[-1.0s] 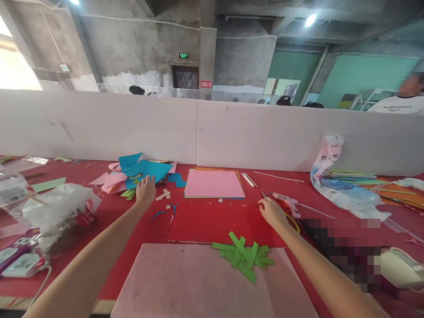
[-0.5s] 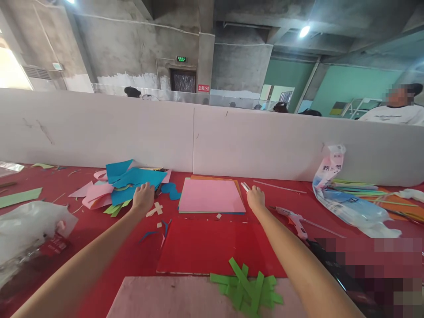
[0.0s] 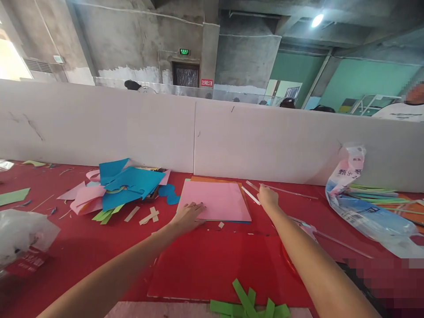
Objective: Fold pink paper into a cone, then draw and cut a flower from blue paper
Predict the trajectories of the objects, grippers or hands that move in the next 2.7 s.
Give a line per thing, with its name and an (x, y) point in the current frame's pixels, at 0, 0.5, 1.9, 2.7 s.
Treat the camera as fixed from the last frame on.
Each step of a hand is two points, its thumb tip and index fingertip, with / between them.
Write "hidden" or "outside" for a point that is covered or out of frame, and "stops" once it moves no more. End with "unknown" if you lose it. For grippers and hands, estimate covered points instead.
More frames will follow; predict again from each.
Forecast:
pink paper sheet: (214, 201) (215, 199) (216, 203) (217, 269)
left hand: (205, 220)/(208, 207) (201, 212)/(203, 213) (191, 220)/(207, 219) (186, 288)/(199, 259)
right hand: (260, 194)/(260, 190) (262, 199)/(260, 196) (251, 216)/(256, 202) (253, 268)/(253, 249)

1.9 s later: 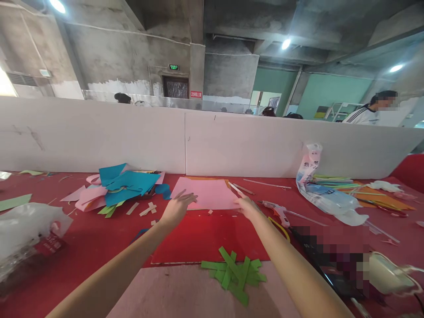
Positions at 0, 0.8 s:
pink paper sheet: (205, 193) (206, 239)
left hand: (185, 204)/(197, 203) (182, 238)/(191, 223)
right hand: (233, 200)/(237, 190) (234, 236)/(234, 223)

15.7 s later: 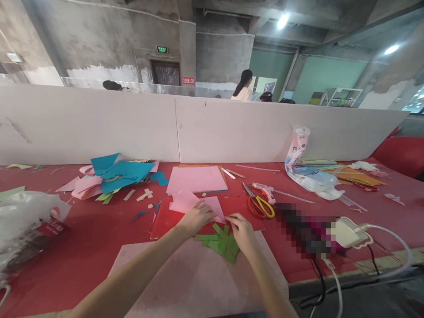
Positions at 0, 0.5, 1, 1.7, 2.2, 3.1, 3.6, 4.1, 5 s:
pink paper sheet: (194, 205) (193, 202) (194, 200) (194, 199) (195, 198) (195, 198) (190, 204) (188, 204) (192, 195)
right hand: (233, 222)/(222, 218) (220, 221)/(219, 218) (220, 218)/(219, 219) (226, 225)/(220, 217) (225, 223)/(219, 218) (227, 220)/(221, 217) (232, 221)/(223, 214) (235, 226)/(224, 214) (235, 225)/(225, 213)

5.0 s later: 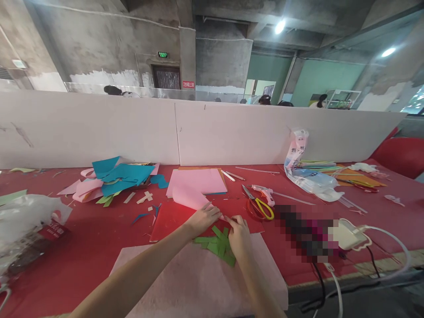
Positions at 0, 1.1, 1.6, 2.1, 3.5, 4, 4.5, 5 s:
pink paper sheet: (192, 198) (200, 196) (189, 195) (195, 224) (200, 230) (195, 230) (198, 224) (200, 230)
pink hot glue gun: (264, 193) (264, 193) (264, 193) (264, 193) (264, 193) (260, 185) (245, 180) (229, 199)
left hand: (217, 218)/(222, 217) (219, 213)/(224, 213) (220, 196)/(226, 196) (215, 194)/(218, 188) (202, 193)/(203, 196) (200, 194)/(201, 197) (198, 190)/(199, 192) (204, 192)/(204, 193)
right hand: (235, 227)/(225, 216) (227, 216)/(227, 219) (227, 193)/(226, 195) (208, 179)/(215, 181) unknown

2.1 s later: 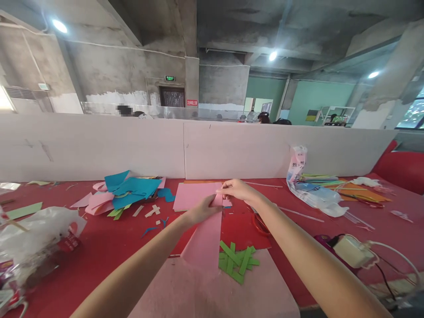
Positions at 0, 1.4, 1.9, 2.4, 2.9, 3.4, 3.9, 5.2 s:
pink paper sheet: (205, 237) (209, 243) (204, 243) (206, 238) (209, 243) (212, 243) (213, 245) (211, 238)
pink hot glue gun: (268, 207) (268, 207) (264, 199) (250, 194) (237, 212) (234, 214) (233, 213) (268, 205)
left hand: (223, 207)/(225, 202) (210, 207)/(210, 210) (208, 208)/(208, 210) (206, 203)/(206, 205) (212, 206)/(212, 207) (214, 205)/(213, 206) (214, 205)/(213, 206) (209, 201)/(207, 204)

